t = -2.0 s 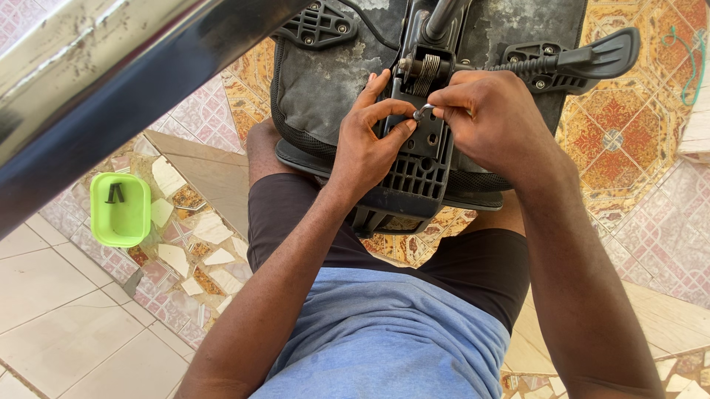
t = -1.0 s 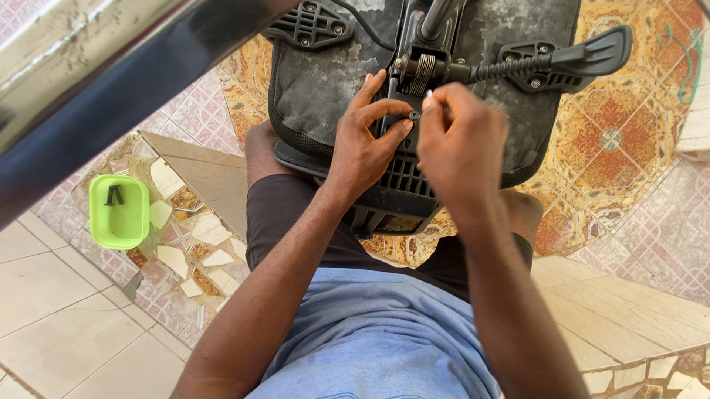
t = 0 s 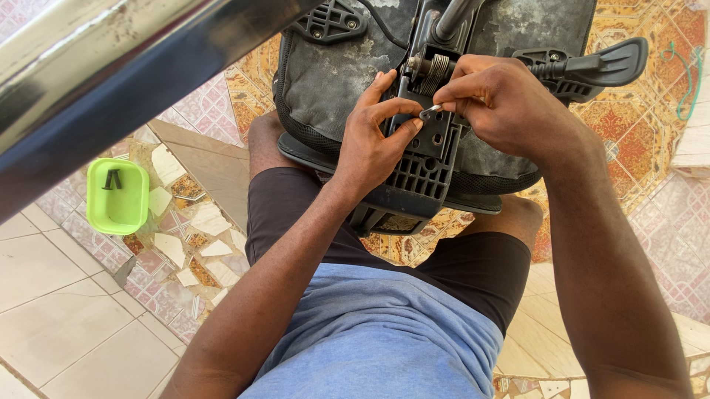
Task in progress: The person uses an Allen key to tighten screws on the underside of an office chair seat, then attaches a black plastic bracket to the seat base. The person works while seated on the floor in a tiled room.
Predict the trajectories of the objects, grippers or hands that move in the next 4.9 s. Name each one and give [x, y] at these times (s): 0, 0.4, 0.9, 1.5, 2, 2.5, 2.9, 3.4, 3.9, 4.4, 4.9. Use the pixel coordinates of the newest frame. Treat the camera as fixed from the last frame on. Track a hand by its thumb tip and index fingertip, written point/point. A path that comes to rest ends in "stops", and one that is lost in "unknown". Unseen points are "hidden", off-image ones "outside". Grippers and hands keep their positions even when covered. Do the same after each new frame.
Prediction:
silver Allen key: [436, 107] [435, 105] [435, 107] [435, 91] [436, 105] [436, 108] [435, 108] [429, 112] [439, 108] [425, 117] [424, 116]
black socket-head screw: [425, 115] [424, 114] [425, 115] [424, 115] [425, 115] [424, 117] [425, 117] [425, 116] [424, 115] [411, 119] [413, 118]
right hand: [450, 103]/[434, 102] [447, 102]/[434, 101] [441, 109]/[438, 110] [439, 97]/[443, 103] [446, 107]/[441, 99] [449, 106]/[437, 104] [455, 104]/[444, 106] [426, 114]/[428, 130] [448, 111]/[447, 114] [430, 127]/[428, 124] [432, 125]/[430, 122]

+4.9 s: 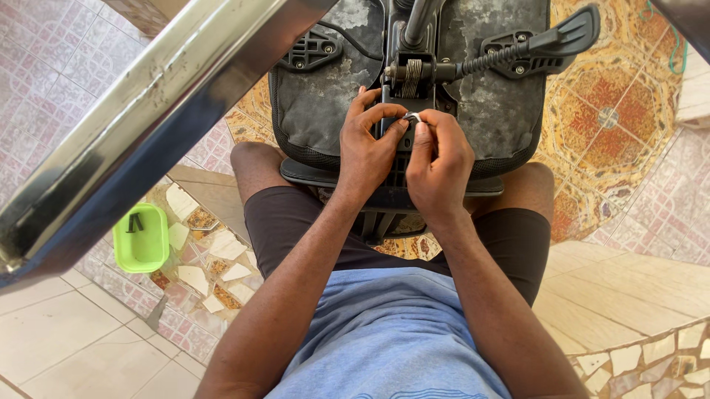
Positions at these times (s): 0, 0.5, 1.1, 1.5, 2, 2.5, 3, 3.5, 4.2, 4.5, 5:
silver Allen key: [414, 115] [426, 111] [420, 105] [417, 105] [418, 105] [416, 110] [421, 105] [425, 101] [421, 100] [421, 107] [415, 110]
left hand: [405, 122]/[403, 114] [390, 117]/[399, 113] stops
right hand: [423, 122]/[420, 120] [435, 121]/[430, 118] [431, 107]/[426, 103] [427, 99]/[417, 97] [427, 101]/[421, 92] [409, 111]/[411, 122] [414, 110]/[416, 121] [434, 98]/[431, 93] [430, 96]/[421, 96] [428, 110]/[423, 107] [409, 114]/[415, 77]

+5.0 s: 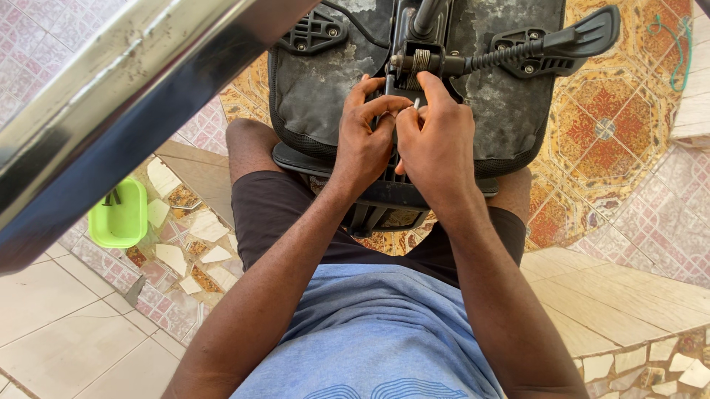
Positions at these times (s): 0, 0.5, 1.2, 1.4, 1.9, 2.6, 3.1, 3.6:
silver Allen key: [417, 103] [428, 86] [424, 96] [425, 97] [425, 96] [422, 100] [429, 89] [424, 97]
right hand: [410, 107]/[421, 69] [438, 91]/[435, 87] [434, 95]/[427, 90] [436, 95]/[427, 92] [441, 93]/[426, 93] [415, 102]/[419, 117] [434, 93]/[433, 82] [436, 95]/[423, 95]

